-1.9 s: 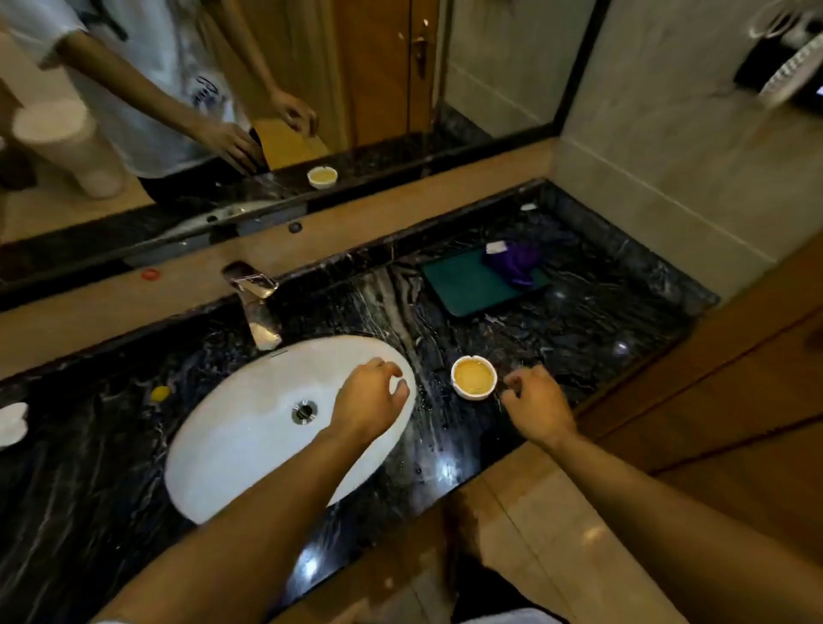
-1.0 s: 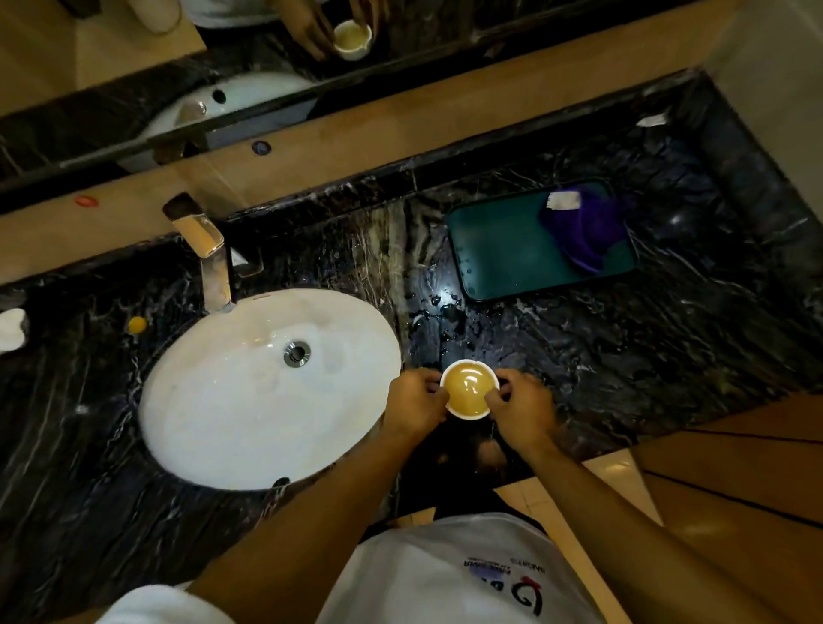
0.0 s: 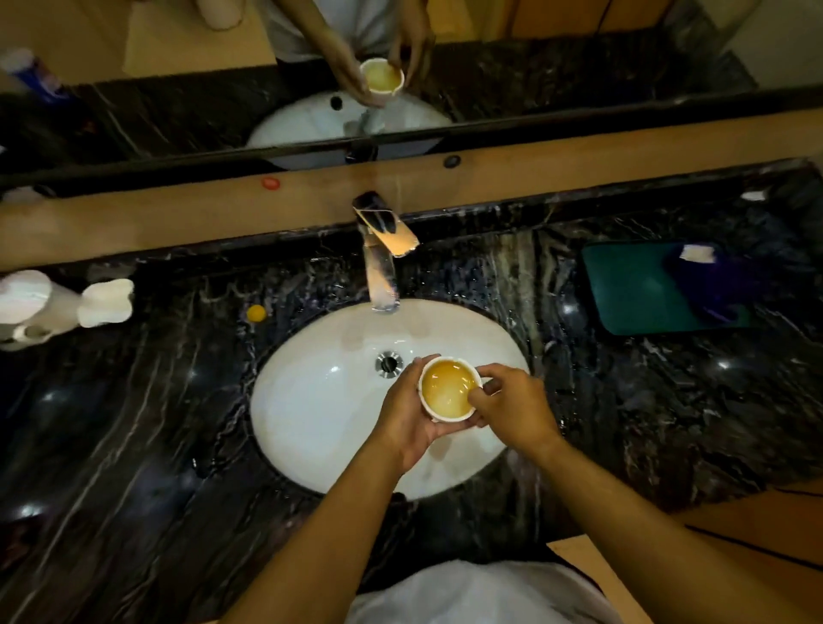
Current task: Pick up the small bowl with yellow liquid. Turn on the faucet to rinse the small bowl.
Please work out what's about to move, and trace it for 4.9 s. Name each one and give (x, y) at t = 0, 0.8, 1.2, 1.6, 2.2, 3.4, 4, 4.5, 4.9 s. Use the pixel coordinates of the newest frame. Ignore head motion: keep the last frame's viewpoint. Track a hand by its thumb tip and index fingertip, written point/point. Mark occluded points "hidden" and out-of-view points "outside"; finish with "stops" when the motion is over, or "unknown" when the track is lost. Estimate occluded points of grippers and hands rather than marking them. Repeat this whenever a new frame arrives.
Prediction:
small round white bowl: (450, 389) (360, 367) (365, 356) (373, 341) (384, 332) (373, 331) (374, 331) (381, 334) (374, 336)
left hand: (429, 360)/(447, 364) (341, 348)/(354, 347) (350, 334)/(363, 335) (358, 323)/(371, 323) (369, 313)/(381, 314) (359, 325)/(369, 306) (360, 325)/(365, 327) (366, 336)/(372, 312) (371, 337)/(362, 316)
right hand: (468, 393)/(463, 376) (417, 294)/(406, 295) (371, 239)/(377, 183) (366, 226)/(367, 192) (364, 220)/(363, 188) (395, 330)/(389, 342) (395, 335)/(396, 328) (401, 324)/(405, 338) (395, 335)/(393, 352)

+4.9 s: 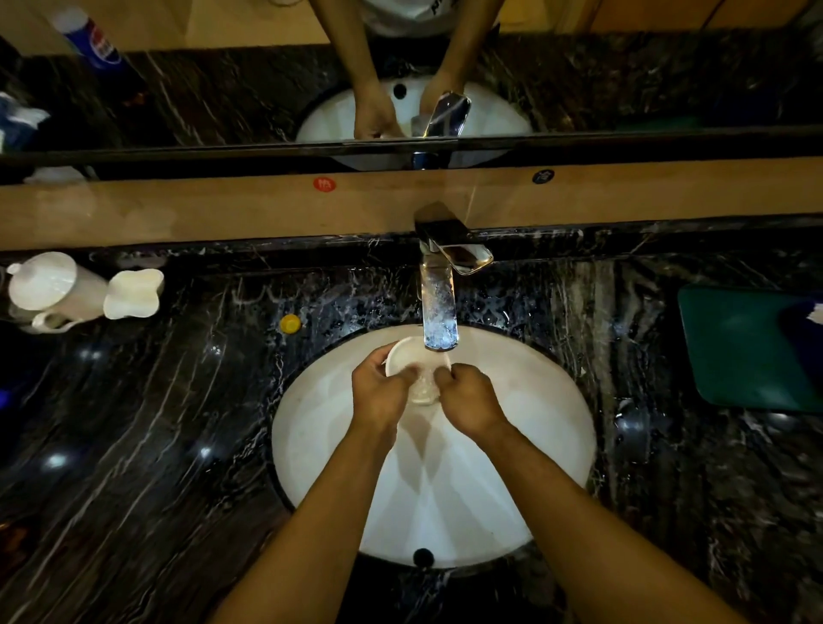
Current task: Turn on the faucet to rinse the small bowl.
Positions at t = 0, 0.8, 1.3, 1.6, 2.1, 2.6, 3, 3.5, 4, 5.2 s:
small round white bowl: (419, 369) (424, 373) (426, 378) (423, 372) (422, 377) (425, 364) (427, 373) (423, 375) (435, 377) (429, 382)
left hand: (416, 369)/(408, 344) (419, 371)/(421, 347) (415, 360)/(425, 346) (421, 374)/(419, 347) (412, 364)/(421, 349) (410, 364)/(412, 342) (420, 365)/(426, 342) (420, 385)/(412, 350) (428, 389)/(425, 352) (417, 373)/(427, 359)
right hand: (443, 370)/(438, 389) (449, 354)/(444, 357) (446, 364)/(442, 375) (447, 354)/(446, 353) (440, 370)/(445, 382) (441, 378)/(447, 359) (443, 361)/(450, 378) (443, 388)/(438, 368) (453, 368)/(450, 364) (454, 381)/(449, 382)

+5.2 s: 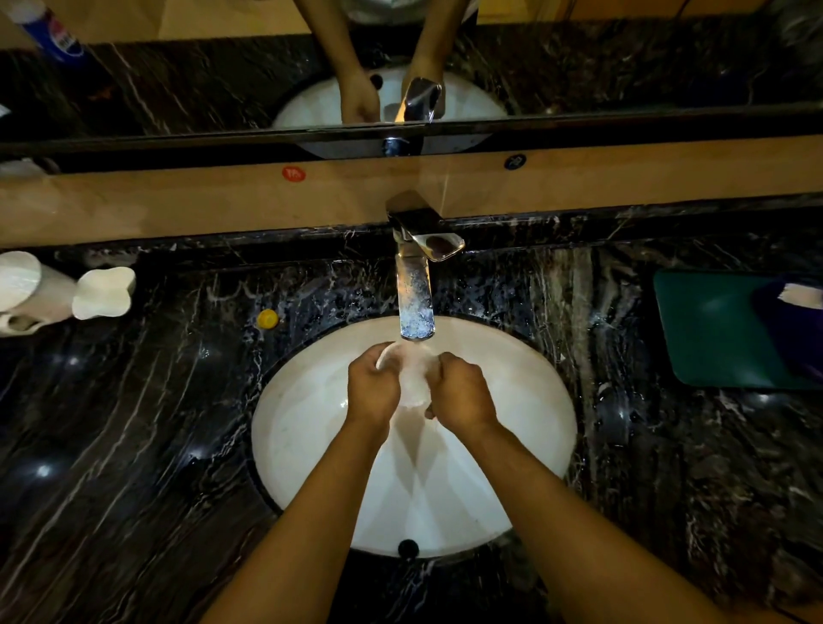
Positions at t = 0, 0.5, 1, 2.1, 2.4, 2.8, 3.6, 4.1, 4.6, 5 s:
left hand: (396, 365)/(407, 350) (403, 369)/(405, 347) (397, 364)/(412, 347) (402, 360)/(410, 342) (398, 365)/(399, 347) (404, 361)/(409, 352) (396, 333)/(425, 349) (404, 345)/(416, 351) (401, 340)/(403, 369) (387, 336)/(406, 346)
right hand: (434, 371)/(430, 372) (431, 359)/(431, 349) (437, 350)/(437, 348) (430, 357)/(432, 360) (431, 368)/(432, 361) (430, 354)/(435, 363) (411, 333)/(389, 346) (409, 338)/(395, 337) (407, 341)/(401, 344) (417, 345)/(402, 345)

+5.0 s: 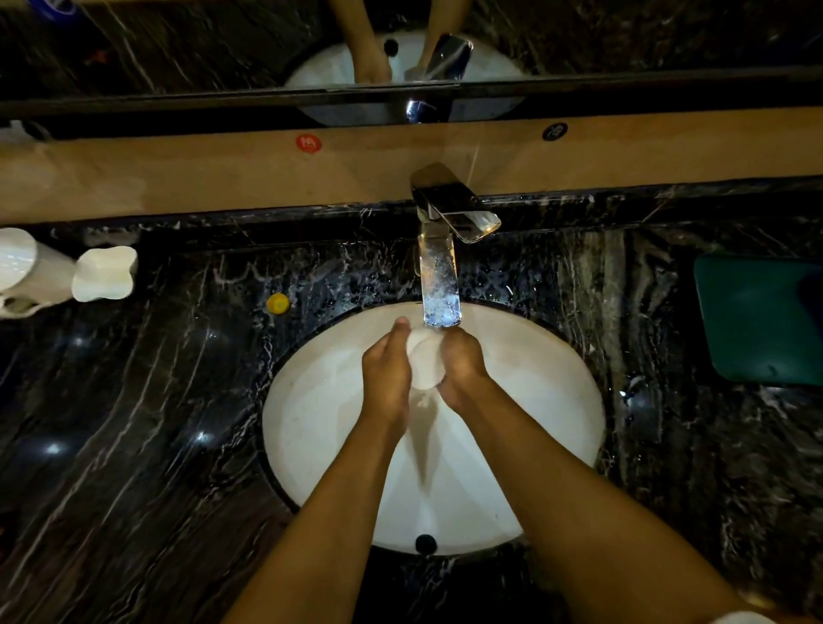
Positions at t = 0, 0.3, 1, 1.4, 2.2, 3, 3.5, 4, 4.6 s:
small round white bowl: (426, 358) (417, 354) (432, 354) (441, 346) (428, 350) (432, 352) (426, 351) (423, 358) (434, 355)
left hand: (406, 323)/(427, 334) (387, 323)/(405, 327) (427, 338)/(429, 334) (438, 339)/(432, 321) (418, 332)/(434, 330) (414, 331)/(427, 325) (416, 329)/(421, 324) (428, 354)/(421, 330) (421, 329)/(437, 335)
right hand: (436, 333)/(420, 333) (432, 335)/(419, 329) (444, 332)/(427, 327) (452, 347)/(435, 343) (447, 342)/(429, 336) (431, 345)/(430, 315) (424, 357)/(426, 321) (437, 335)/(432, 326) (443, 328)/(434, 318)

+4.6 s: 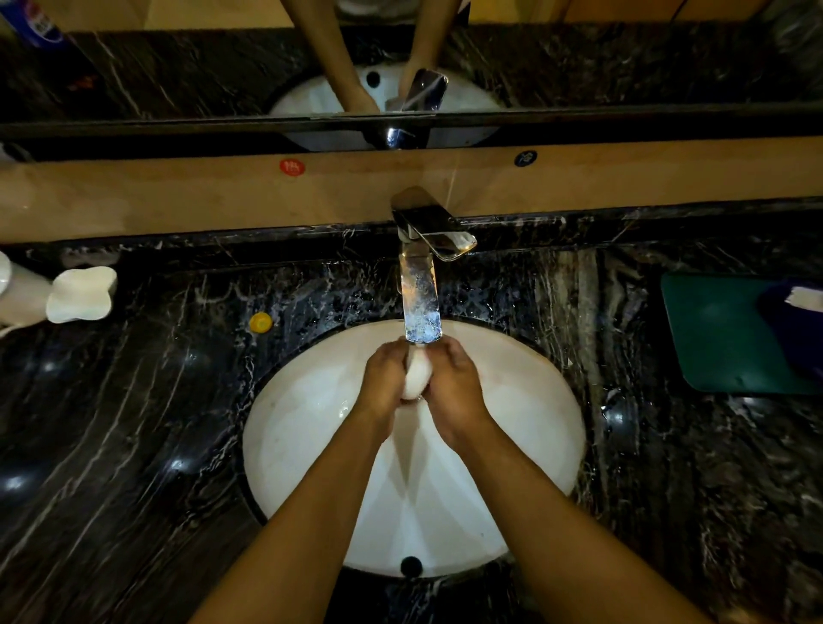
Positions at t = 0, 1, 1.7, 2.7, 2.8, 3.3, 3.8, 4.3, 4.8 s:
small round white bowl: (417, 372) (411, 372) (424, 376) (421, 373) (432, 363) (418, 374) (419, 375) (422, 380) (415, 373)
left hand: (404, 346)/(420, 352) (389, 344)/(404, 350) (411, 351)/(425, 353) (415, 356)/(428, 353) (428, 365)/(435, 351) (405, 340)/(421, 351) (402, 347)/(418, 356) (393, 349)/(396, 343) (407, 363)/(412, 359)
right hand: (425, 345)/(416, 335) (424, 345)/(407, 347) (433, 355)/(413, 360) (428, 338)/(404, 345) (435, 341)/(405, 346) (428, 338)/(409, 345) (424, 344)/(403, 347) (429, 373)/(412, 369) (436, 367)/(426, 342)

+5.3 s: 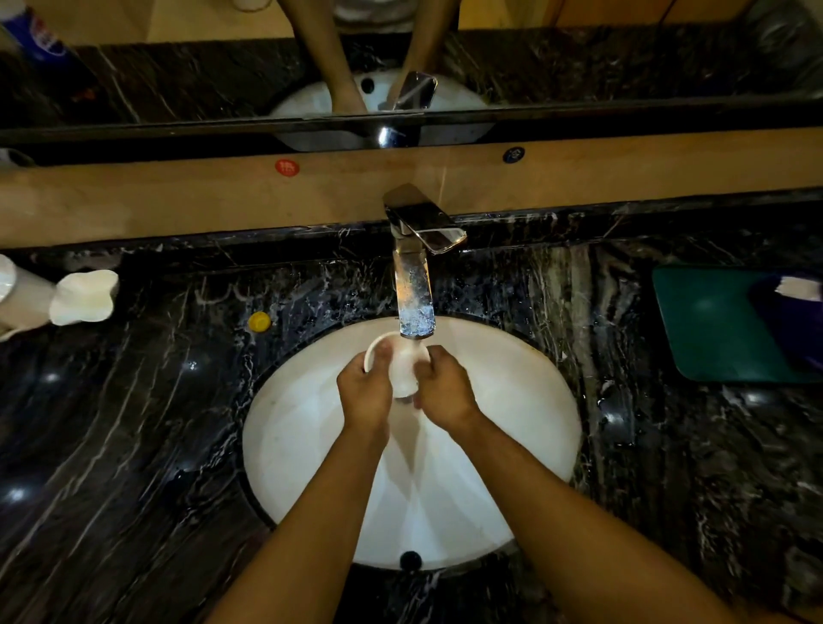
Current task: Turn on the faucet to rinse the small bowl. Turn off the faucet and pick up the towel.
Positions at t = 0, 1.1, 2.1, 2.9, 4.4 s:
small round white bowl: (397, 364) (390, 363) (396, 364) (395, 391) (463, 410)
left hand: (384, 349)/(389, 348) (389, 359)/(389, 360) (392, 390)/(388, 360) (365, 404)/(382, 377) (469, 402)/(455, 390)
right hand: (423, 362)/(416, 363) (421, 347)/(418, 348) (458, 259)/(440, 293) (411, 398)/(405, 376) (525, 398)/(514, 377)

